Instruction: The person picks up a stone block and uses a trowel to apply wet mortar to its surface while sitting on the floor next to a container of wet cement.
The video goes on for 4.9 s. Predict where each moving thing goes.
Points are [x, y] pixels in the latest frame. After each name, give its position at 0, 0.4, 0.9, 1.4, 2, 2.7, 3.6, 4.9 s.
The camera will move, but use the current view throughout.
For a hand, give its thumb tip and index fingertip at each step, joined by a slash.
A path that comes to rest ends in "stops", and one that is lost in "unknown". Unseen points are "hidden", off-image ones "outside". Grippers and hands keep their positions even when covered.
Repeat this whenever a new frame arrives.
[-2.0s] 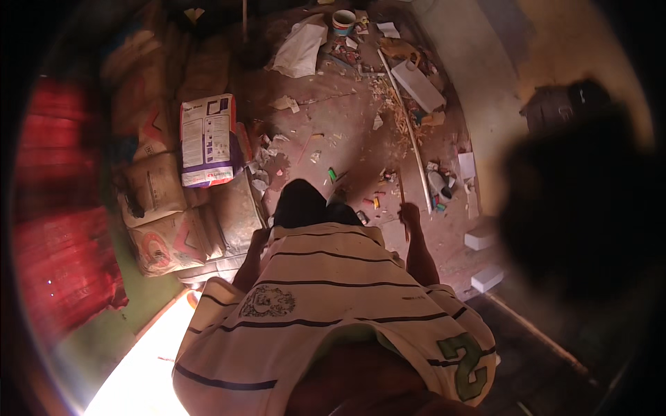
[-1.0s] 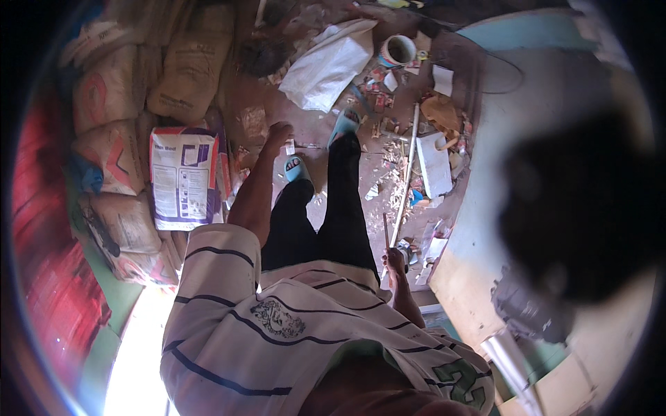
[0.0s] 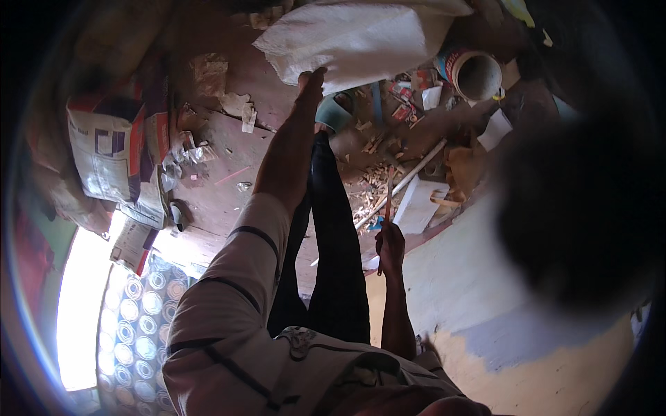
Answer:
thin wooden stick: [386, 220] [377, 207] [316, 154] [341, 175] hidden hidden hidden hidden
white woven sack: [356, 41] [343, 34] [353, 18] [383, 5] [407, 0] [368, 15] [417, 15] hidden
left hand: [319, 64]/[309, 69] [265, 17]/[251, 26] [301, 16]/[310, 17] [354, 2]/outside [480, 66]/[464, 66] [489, 57]/[499, 61] [293, 144]/[290, 137] [228, 287]/[234, 276]
right hand: [383, 224]/[377, 224] [377, 219]/[373, 216] [317, 165]/[313, 169] [354, 125]/[353, 130] [378, 106]/[369, 102] [471, 166]/[462, 159] [478, 63]/[471, 60] [119, 210]/[121, 198]

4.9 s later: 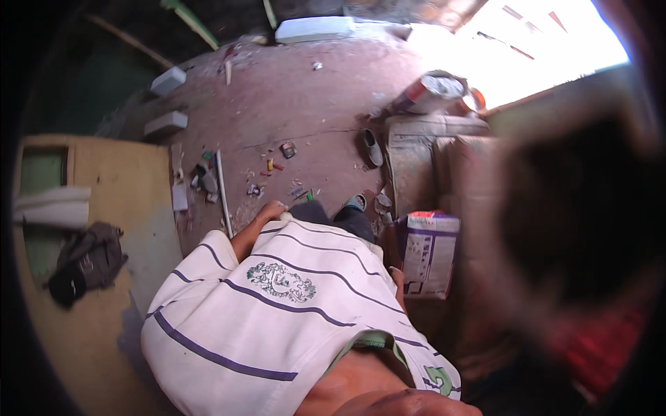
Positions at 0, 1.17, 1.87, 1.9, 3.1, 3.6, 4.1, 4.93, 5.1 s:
flat broken beige board: hidden [169, 163] [169, 163] [169, 163] [169, 163] [173, 170] [173, 172] [124, 107] [143, 89]
left hand: [288, 208]/[286, 209] [274, 106]/[275, 110] [297, 136]/[302, 138] [291, 133]/[296, 136] [179, 148]/[178, 149] [181, 155]/[178, 152] [182, 161]/[182, 161] [128, 113]/[123, 116] [136, 101]/[132, 109]
right hand: [391, 265]/[390, 264] [394, 88]/[393, 93] [311, 13]/[309, 16] [303, 16]/[301, 19] [222, 58]/[229, 60] [226, 59]/[232, 61] [216, 67]/[221, 69] [207, 68]/[209, 61] [222, 59]/[223, 47]

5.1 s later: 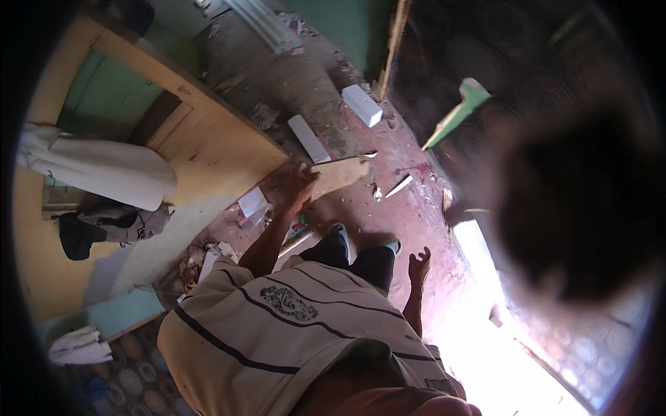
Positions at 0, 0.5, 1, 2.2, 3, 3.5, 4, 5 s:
flat broken beige board: [338, 175] [462, 279] [465, 336] [445, 386] [433, 367] [438, 369] stops
left hand: [318, 176]/[306, 169] [455, 256]/[453, 248] [485, 326]/[483, 322] [516, 304]/[514, 299] [508, 355]/[507, 350] [462, 379]/[460, 379] stops
right hand: [409, 252]/[424, 243] [451, 305]/[478, 299] [443, 349]/[448, 350] [446, 385]/[437, 388] [434, 371]/[424, 369] [440, 372]/[430, 371] stops

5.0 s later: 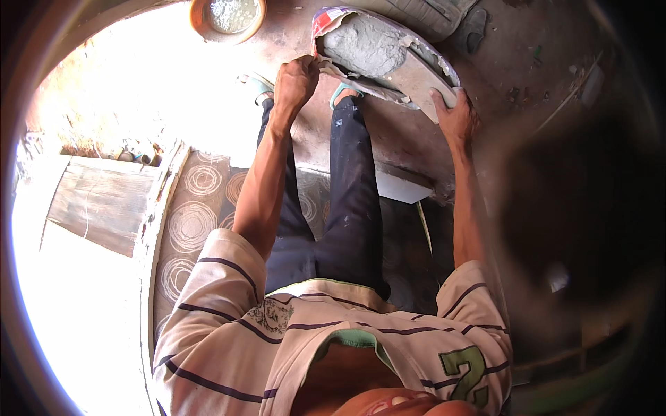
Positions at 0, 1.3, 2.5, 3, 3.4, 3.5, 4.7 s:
flat broken beige board: [419, 83] [410, 75] [268, 22] [251, 19] [263, 16] [267, 22] [422, 83]
open red and purple mortar bag: [380, 56] [374, 39] stops
left hand: [316, 62]/[313, 65] [305, 69]/[303, 66] [264, 163]/[256, 149] [262, 164]/[255, 151] [268, 160]/[262, 148] stops
right hand: [431, 91]/[455, 89] [425, 83]/[439, 81] [272, 22]/[297, 19] [256, 12]/[277, 4] [273, 14]/[298, 9] [284, 20]/[311, 14] [434, 95]/[459, 99]

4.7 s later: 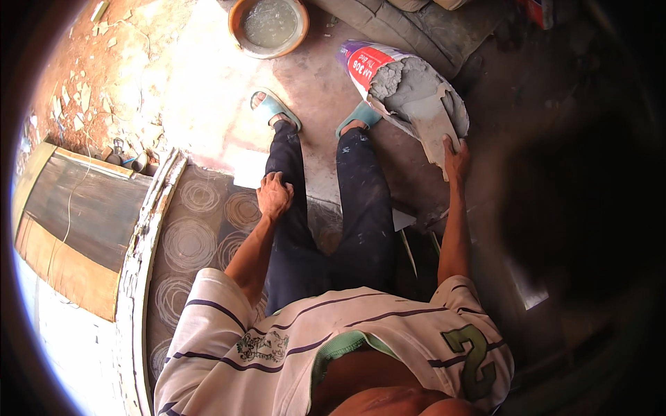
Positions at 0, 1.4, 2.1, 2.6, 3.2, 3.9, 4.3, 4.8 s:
flat broken beige board: [433, 125] [418, 122] [411, 124] [293, 50] [296, 28] [431, 131] [412, 113] [404, 109]
left hand: [288, 186]/[281, 173] [289, 183]/[280, 170] [287, 180]/[279, 167] [280, 182]/[272, 169] [278, 182]/[271, 169] [321, 137]/[311, 123] [368, 47]/[367, 48] [375, 57]/[375, 61]
right hand: [444, 136]/[461, 140] [429, 125]/[436, 126] [429, 136]/[430, 136] [307, 54]/[319, 54] [305, 29]/[324, 24] [447, 148]/[459, 146] [427, 127]/[437, 122] [414, 119]/[425, 113]

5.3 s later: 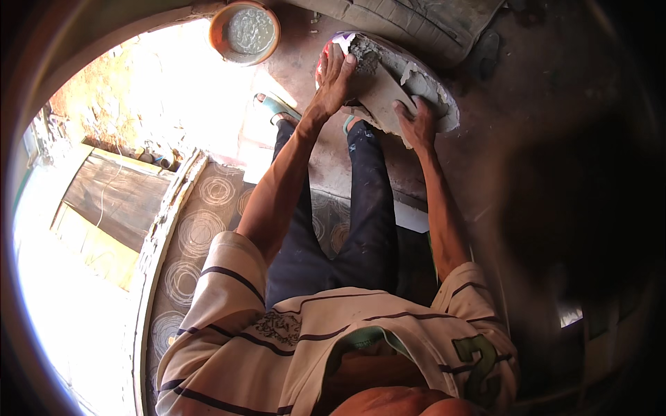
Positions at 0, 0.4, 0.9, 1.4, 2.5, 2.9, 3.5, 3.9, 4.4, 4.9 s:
flat broken beige board: [383, 98] [378, 96] [392, 102] [410, 115] [270, 68] [281, 43] [265, 32] [305, 56] [449, 138] [450, 131]
open red and purple mortar bag: [390, 81] [388, 83] [387, 84] [381, 79] [348, 62] stops
left hand: [349, 57]/[341, 45] [320, 48]/[334, 48] [303, 48]/[332, 49] [300, 57]/[321, 54] [267, 184]/[257, 173] [261, 180]/[249, 165] [267, 178]/[254, 164] [272, 173]/[259, 160] [278, 172]/[266, 159] [282, 175]/[270, 163]
right hand: [394, 104]/[413, 98] [391, 104]/[409, 99] [405, 110]/[420, 103] [428, 125]/[442, 119] [285, 72]/[298, 70] [291, 47]/[309, 45] [272, 35]/[288, 28] [320, 70]/[354, 64] [464, 152]/[489, 154] [458, 138]/[479, 138]

